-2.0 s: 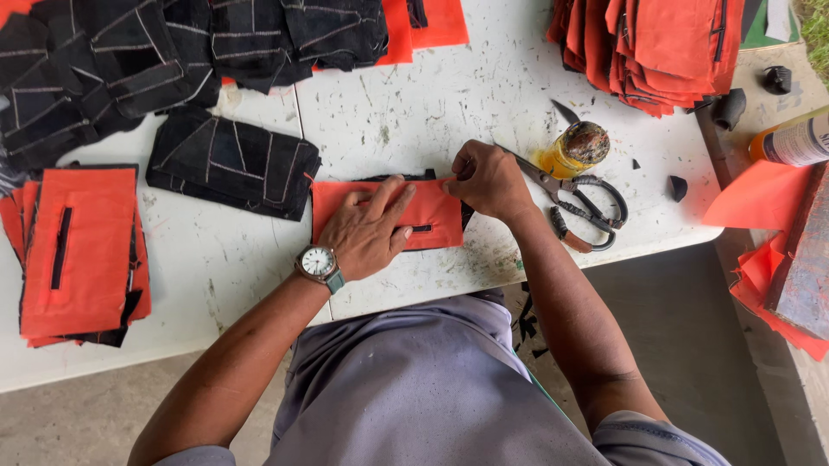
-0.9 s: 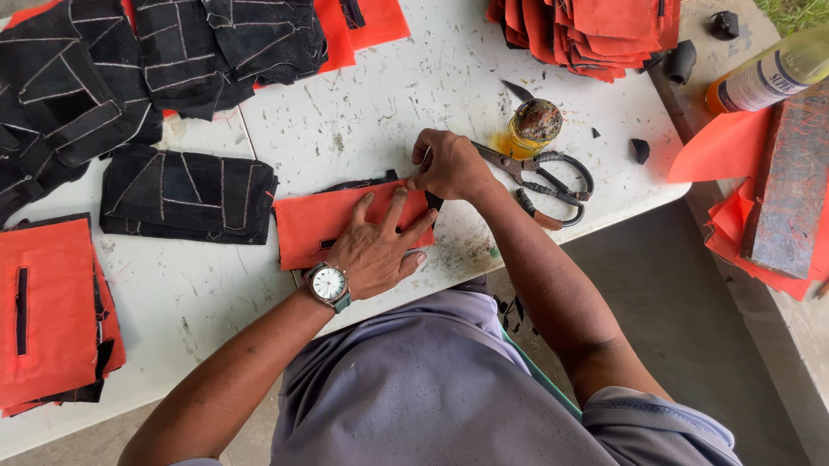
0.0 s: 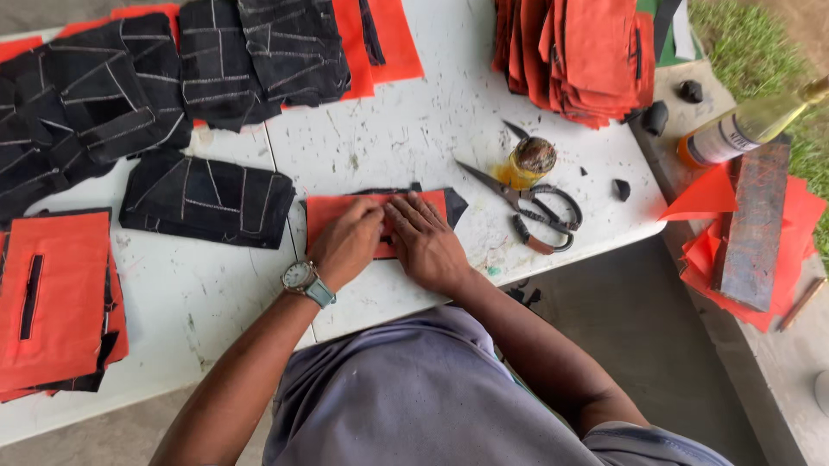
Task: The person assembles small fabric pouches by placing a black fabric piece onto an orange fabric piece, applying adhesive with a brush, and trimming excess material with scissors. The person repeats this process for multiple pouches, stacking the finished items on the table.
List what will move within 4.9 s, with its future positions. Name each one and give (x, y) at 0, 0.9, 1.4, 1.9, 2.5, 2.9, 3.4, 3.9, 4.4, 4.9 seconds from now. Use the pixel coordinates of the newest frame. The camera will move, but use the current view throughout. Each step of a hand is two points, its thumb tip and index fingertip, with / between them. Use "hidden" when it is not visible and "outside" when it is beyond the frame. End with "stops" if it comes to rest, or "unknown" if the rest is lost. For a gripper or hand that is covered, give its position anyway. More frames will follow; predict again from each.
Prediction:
orange zippered fabric panel with black backing: (378, 224) (373, 216) (380, 208) (372, 220) (374, 206) (379, 211) (371, 205) (373, 196) (368, 198) (373, 191)
small yellow jar with dark crusted top: (530, 162) (530, 162) (530, 162) (425, 189) (424, 136) (439, 172) (455, 195) (456, 192) (420, 162) (406, 112)
left hand: (382, 231)/(384, 222) (378, 225)/(342, 177) (381, 218)/(348, 170) (410, 242)/(402, 200) (412, 234)/(397, 189) (412, 235)/(396, 187) (410, 232)/(394, 186) (407, 225)/(395, 183) stops
right hand: (401, 241)/(394, 210) (400, 222)/(404, 177) (510, 190)/(543, 155) (427, 190)/(426, 149) (417, 161)/(411, 116) (431, 185)/(426, 142) (450, 218)/(451, 173) (448, 211)/(452, 168) (418, 171)/(410, 119) (403, 146)/(397, 97)

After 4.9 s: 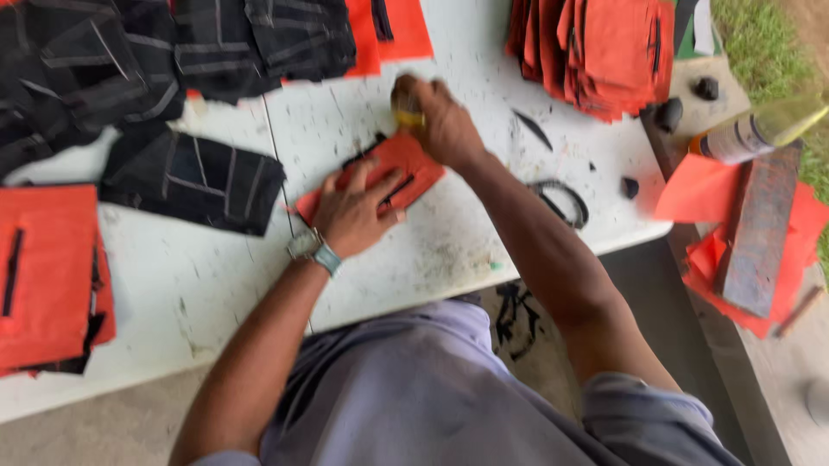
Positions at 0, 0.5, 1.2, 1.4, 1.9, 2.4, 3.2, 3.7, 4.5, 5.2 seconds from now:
orange zippered fabric panel with black backing: (370, 185) (383, 195) (384, 186) (385, 185) (388, 185) (388, 191) (382, 175) (379, 175) (376, 176) (385, 177)
small yellow jar with dark crusted top: (409, 105) (478, 220) (402, 152) (390, 94) (395, 110) (393, 167) (419, 166) (429, 186) (412, 194) (401, 143)
left hand: (403, 220)/(398, 178) (363, 222)/(408, 217) (390, 255)/(371, 178) (393, 252)/(370, 174) (394, 254)/(373, 178) (402, 254)/(377, 173) (398, 248)/(367, 174) stops
right hand: (404, 141)/(401, 89) (461, 249)/(481, 190) (400, 173)/(402, 126) (392, 120)/(382, 70) (392, 138)/(384, 94) (411, 163)/(400, 128) (424, 200)/(413, 164) (426, 219)/(416, 175) (410, 209)/(410, 164) (399, 160)/(402, 111)

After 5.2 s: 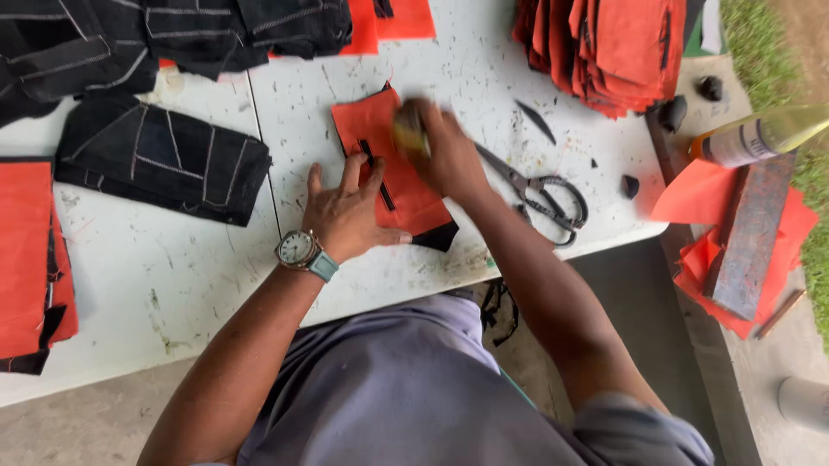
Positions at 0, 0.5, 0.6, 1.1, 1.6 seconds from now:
orange zippered fabric panel with black backing: (391, 167) (385, 209) (374, 216) (380, 208) (377, 203)
small yellow jar with dark crusted top: (411, 131) (449, 254) (462, 236) (432, 120) (428, 119)
left hand: (405, 240)/(374, 159) (346, 224)/(387, 194) (391, 231)/(398, 189) (403, 239)/(406, 204) (403, 231)/(405, 193)
right hand: (407, 149)/(414, 95) (446, 276)/(457, 220) (451, 264)/(478, 198) (428, 149)/(424, 97) (419, 153)/(415, 105)

